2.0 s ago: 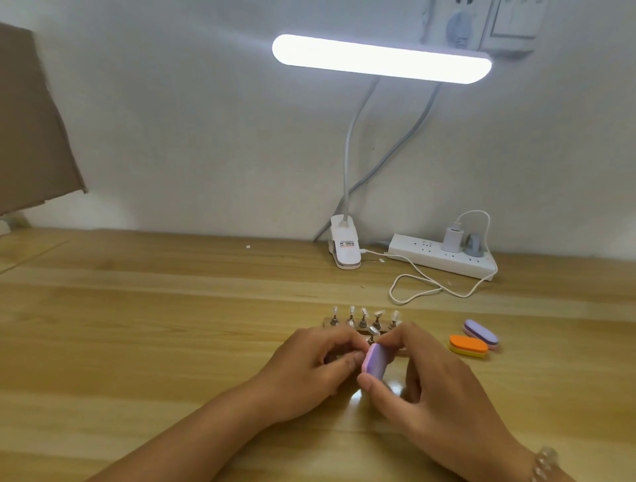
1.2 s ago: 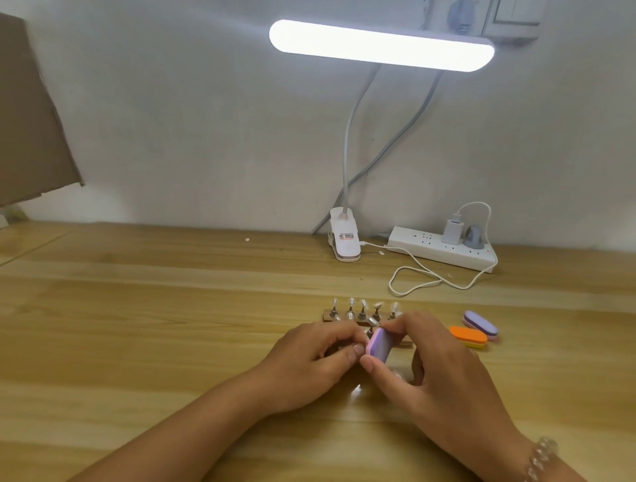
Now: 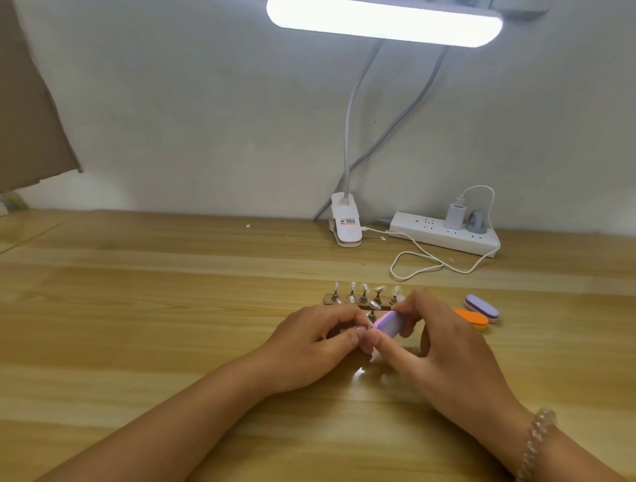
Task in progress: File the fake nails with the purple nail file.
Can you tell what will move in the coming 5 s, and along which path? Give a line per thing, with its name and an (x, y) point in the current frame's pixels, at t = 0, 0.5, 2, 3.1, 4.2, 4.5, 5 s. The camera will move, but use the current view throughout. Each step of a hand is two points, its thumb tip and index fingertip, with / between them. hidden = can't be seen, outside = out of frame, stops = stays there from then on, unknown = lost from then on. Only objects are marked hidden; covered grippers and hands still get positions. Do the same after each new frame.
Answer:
purple nail file: (387, 325) (378, 335) (379, 331) (383, 329) (390, 320) (373, 341) (386, 322)
right hand: (366, 344)/(394, 329) (362, 356)/(383, 331) (360, 351)/(379, 329) (366, 339)/(388, 327) (372, 338)/(394, 315) (359, 357)/(376, 333) (370, 345)/(390, 319)

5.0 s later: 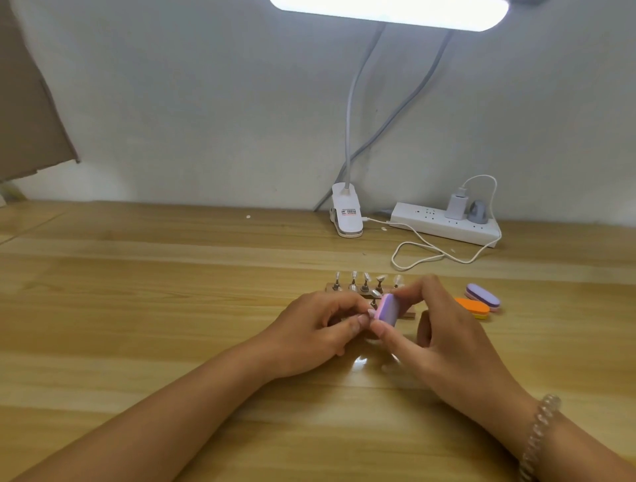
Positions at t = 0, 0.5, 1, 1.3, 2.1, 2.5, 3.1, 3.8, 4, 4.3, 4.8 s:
purple nail file: (388, 310) (376, 321) (375, 327) (376, 327) (390, 309) (404, 298) (387, 314) (380, 324) (401, 300) (386, 313) (385, 318)
left hand: (363, 318)/(372, 324) (367, 325)/(380, 327) (364, 320)/(373, 328) (365, 319)/(375, 323) (369, 320)/(375, 329) (366, 308)/(377, 323) (369, 315)/(378, 334) (367, 316)/(376, 327) (361, 310)/(374, 324) (363, 319)/(372, 322) (371, 330)/(375, 331)
right hand: (372, 332)/(391, 307) (362, 344)/(380, 316) (361, 350)/(382, 320) (361, 353)/(384, 320) (371, 327)/(397, 310) (380, 319)/(408, 297) (366, 338)/(391, 310) (362, 349)/(387, 317) (375, 321)/(406, 300) (368, 333)/(391, 314) (370, 334)/(391, 315)

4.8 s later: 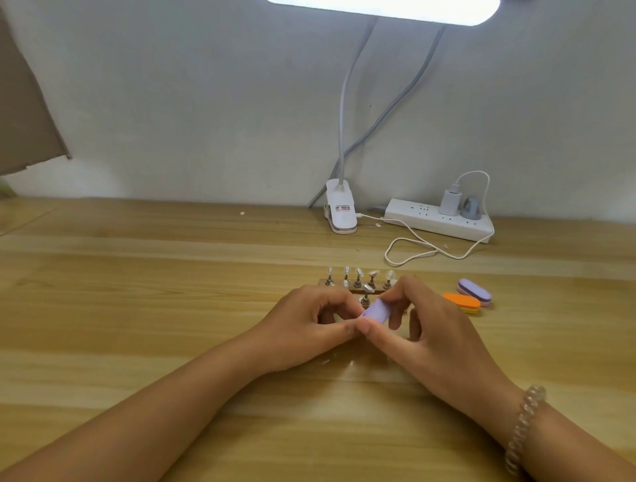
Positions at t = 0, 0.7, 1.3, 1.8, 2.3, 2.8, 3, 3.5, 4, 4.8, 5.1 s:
purple nail file: (376, 313) (402, 293) (378, 306) (366, 317) (381, 309) (373, 316) (364, 330) (381, 309) (360, 326) (381, 307) (395, 296)
left hand: (363, 325)/(366, 326) (365, 318)/(368, 318) (356, 309)/(365, 319) (361, 320)/(373, 327) (357, 315)/(365, 315) (362, 325)/(366, 323) (360, 330)/(365, 330) (366, 326)/(372, 326) (354, 309)/(368, 317) stops
right hand: (360, 328)/(382, 309) (381, 301)/(410, 291) (361, 327)/(383, 303) (352, 337)/(367, 312) (361, 330)/(383, 306) (356, 329)/(380, 312) (347, 347)/(372, 322) (365, 321)/(385, 305) (345, 350)/(364, 316) (359, 330)/(387, 307) (376, 305)/(402, 294)

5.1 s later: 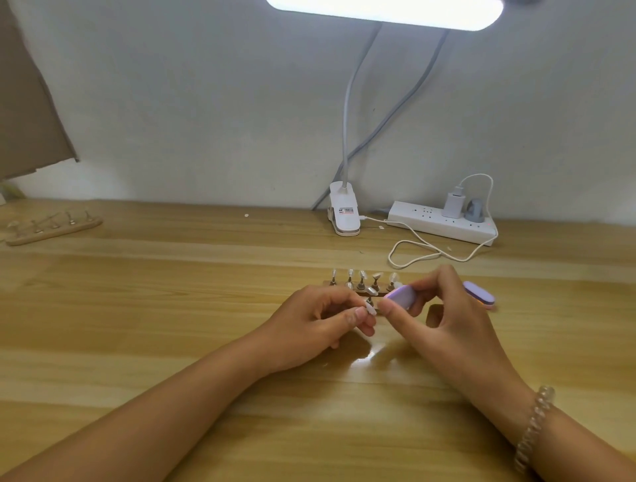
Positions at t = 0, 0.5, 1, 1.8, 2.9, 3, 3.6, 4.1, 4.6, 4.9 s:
purple nail file: (399, 298) (371, 320) (377, 317) (383, 310) (387, 302) (373, 322) (395, 313) (413, 306) (382, 308) (378, 300)
left hand: (360, 310)/(371, 320) (362, 319)/(371, 324) (368, 330)/(369, 327) (371, 323)/(373, 323) (367, 321)/(372, 320) (363, 327)/(371, 324) (365, 324)/(369, 322) (372, 322)/(377, 317) (366, 316)/(370, 314) (363, 307)/(363, 305)
right hand: (380, 307)/(406, 296) (356, 337)/(377, 316) (358, 332)/(380, 317) (366, 326)/(387, 309) (367, 319)/(390, 302) (360, 335)/(381, 317) (443, 271)/(431, 280) (403, 296)/(407, 294) (367, 324)/(374, 296) (378, 319)/(358, 275)

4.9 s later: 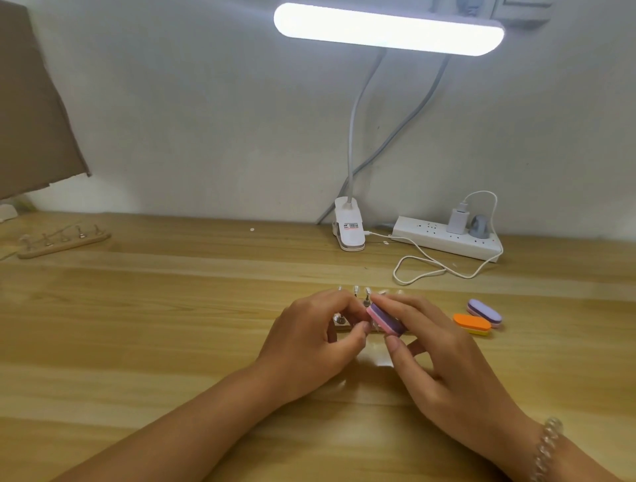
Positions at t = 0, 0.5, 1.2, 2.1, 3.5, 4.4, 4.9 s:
purple nail file: (385, 319) (388, 321) (406, 310) (398, 310) (424, 348) (447, 326) (441, 326)
fake nail on metal peg: hidden hidden (380, 329) (379, 318) (390, 323) (405, 310) (405, 319)
left hand: (369, 326)/(369, 324) (372, 337)/(373, 335) (372, 333)/(371, 331) (370, 322)/(374, 327) (377, 335)/(382, 329) (353, 328)/(345, 309) (360, 342)/(356, 327)
right hand: (385, 339)/(364, 294) (379, 345)/(387, 310) (387, 325)/(414, 305) (385, 327)/(403, 300) (379, 335)/(387, 318) (404, 318)/(408, 313) (399, 324)/(401, 317)

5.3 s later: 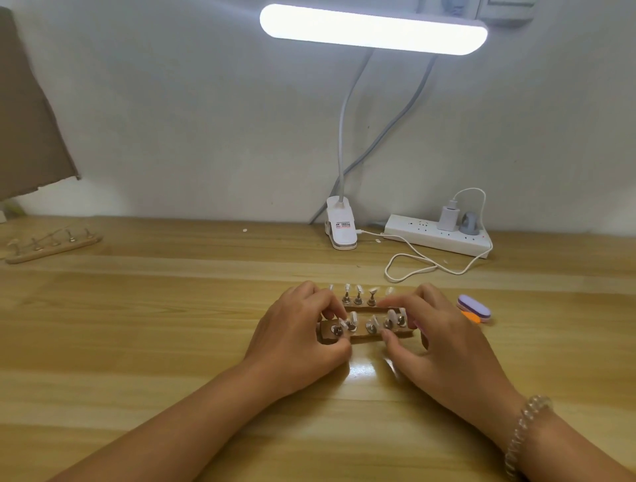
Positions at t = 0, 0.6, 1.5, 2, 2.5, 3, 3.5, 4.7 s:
purple nail file: hidden hidden (404, 337) (372, 315) (364, 327) (381, 313) (368, 329) (372, 329)
fake nail on metal peg: (374, 325) (369, 329) (375, 342) (363, 320) (365, 320) (367, 319) hidden hidden
left hand: (349, 337)/(347, 322) (344, 327)/(341, 312) (372, 348)/(379, 347) (356, 322)/(368, 330) (357, 326)/(368, 335) (365, 328)/(371, 343) (359, 326)/(372, 332) (359, 329)/(373, 338)
right hand: (381, 339)/(375, 308) (371, 345)/(369, 328) (385, 338)/(394, 322) (378, 326)/(355, 287) (356, 344)/(367, 322) (369, 329)/(383, 310) (361, 343)/(376, 329) (365, 347)/(376, 329)

